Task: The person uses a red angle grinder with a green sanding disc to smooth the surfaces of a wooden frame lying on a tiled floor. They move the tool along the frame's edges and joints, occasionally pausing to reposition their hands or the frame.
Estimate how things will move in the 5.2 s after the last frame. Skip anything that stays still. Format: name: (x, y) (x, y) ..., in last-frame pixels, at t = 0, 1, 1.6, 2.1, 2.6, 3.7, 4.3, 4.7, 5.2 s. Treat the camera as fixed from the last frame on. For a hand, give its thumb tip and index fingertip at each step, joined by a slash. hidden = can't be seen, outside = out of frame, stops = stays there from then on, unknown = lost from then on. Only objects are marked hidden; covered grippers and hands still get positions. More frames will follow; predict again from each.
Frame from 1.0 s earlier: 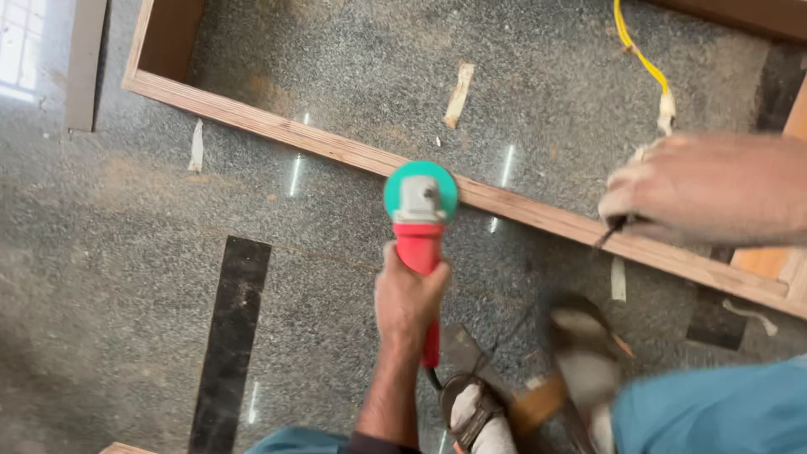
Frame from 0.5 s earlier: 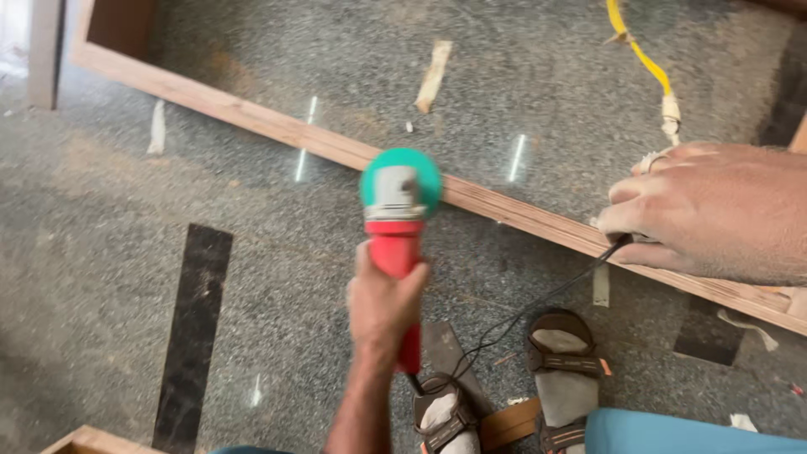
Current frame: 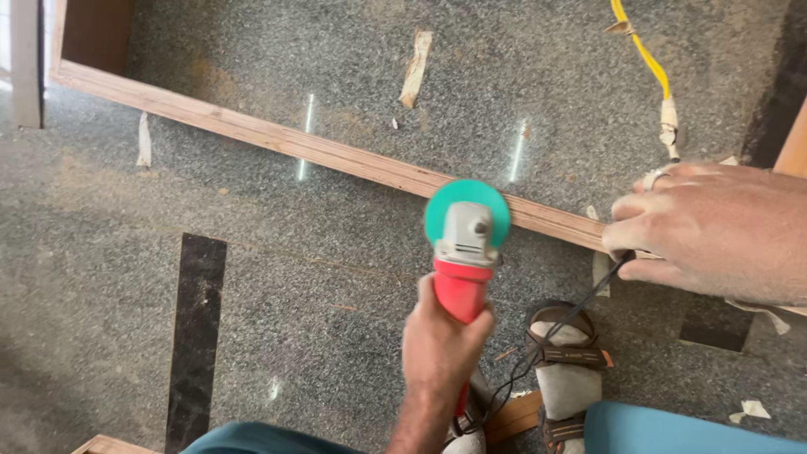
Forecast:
red angle grinder with green disc: (463, 277) (528, 295) (488, 278) (526, 278) (521, 291) (428, 269) (387, 239) (584, 322) (753, 369)
black and yellow power cord: (627, 257) (661, 285) (697, 289) (712, 305) (705, 305) (723, 305) outside outside outside
left hand: (484, 306)/(443, 280) (543, 331)/(500, 295) (515, 308)/(472, 285) (550, 314)/(501, 282) (549, 324)/(502, 289) (464, 295)/(426, 275) (466, 275)/(441, 271) (627, 357)/(571, 327) (771, 418)/(705, 362)
right hand: (632, 284)/(621, 254) (669, 311)/(658, 278) (705, 313)/(686, 280) (714, 325)/(706, 304) (709, 332)/(691, 296) (726, 336)/(716, 303) outside outside outside

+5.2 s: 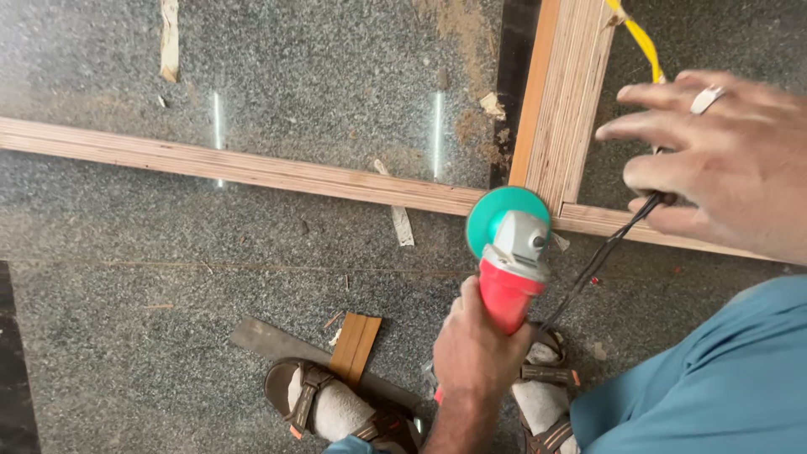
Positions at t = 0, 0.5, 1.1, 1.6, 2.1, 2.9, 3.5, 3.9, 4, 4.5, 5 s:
red angle grinder with green disc: (508, 280) (465, 275) (357, 266) (467, 272) (333, 262) (360, 260) (320, 261) (329, 259) (337, 256) (463, 272) (355, 263)
black and yellow power cord: (656, 199) (646, 192) (634, 196) (630, 192) (630, 204) (642, 205) (530, 196) (605, 213) (624, 208) (621, 217) (652, 212)
left hand: (521, 320)/(474, 282) (494, 303)/(448, 279) (398, 282)/(355, 275) (484, 309)/(439, 280) (375, 278)/(335, 274) (398, 278)/(356, 270) (364, 272)/(332, 273) (369, 270)/(330, 269) (375, 270)/(337, 270) (479, 311)/(436, 282) (398, 283)/(356, 272)
right hand: (641, 208)/(649, 182) (643, 212)/(649, 182) (633, 213)/(628, 185) (627, 201)/(636, 187) (620, 226)/(633, 199) (639, 218)/(638, 196) (579, 172)/(583, 167) (613, 226)/(619, 188) (613, 233)/(628, 190) (601, 240)/(614, 207) (653, 212)/(647, 197)

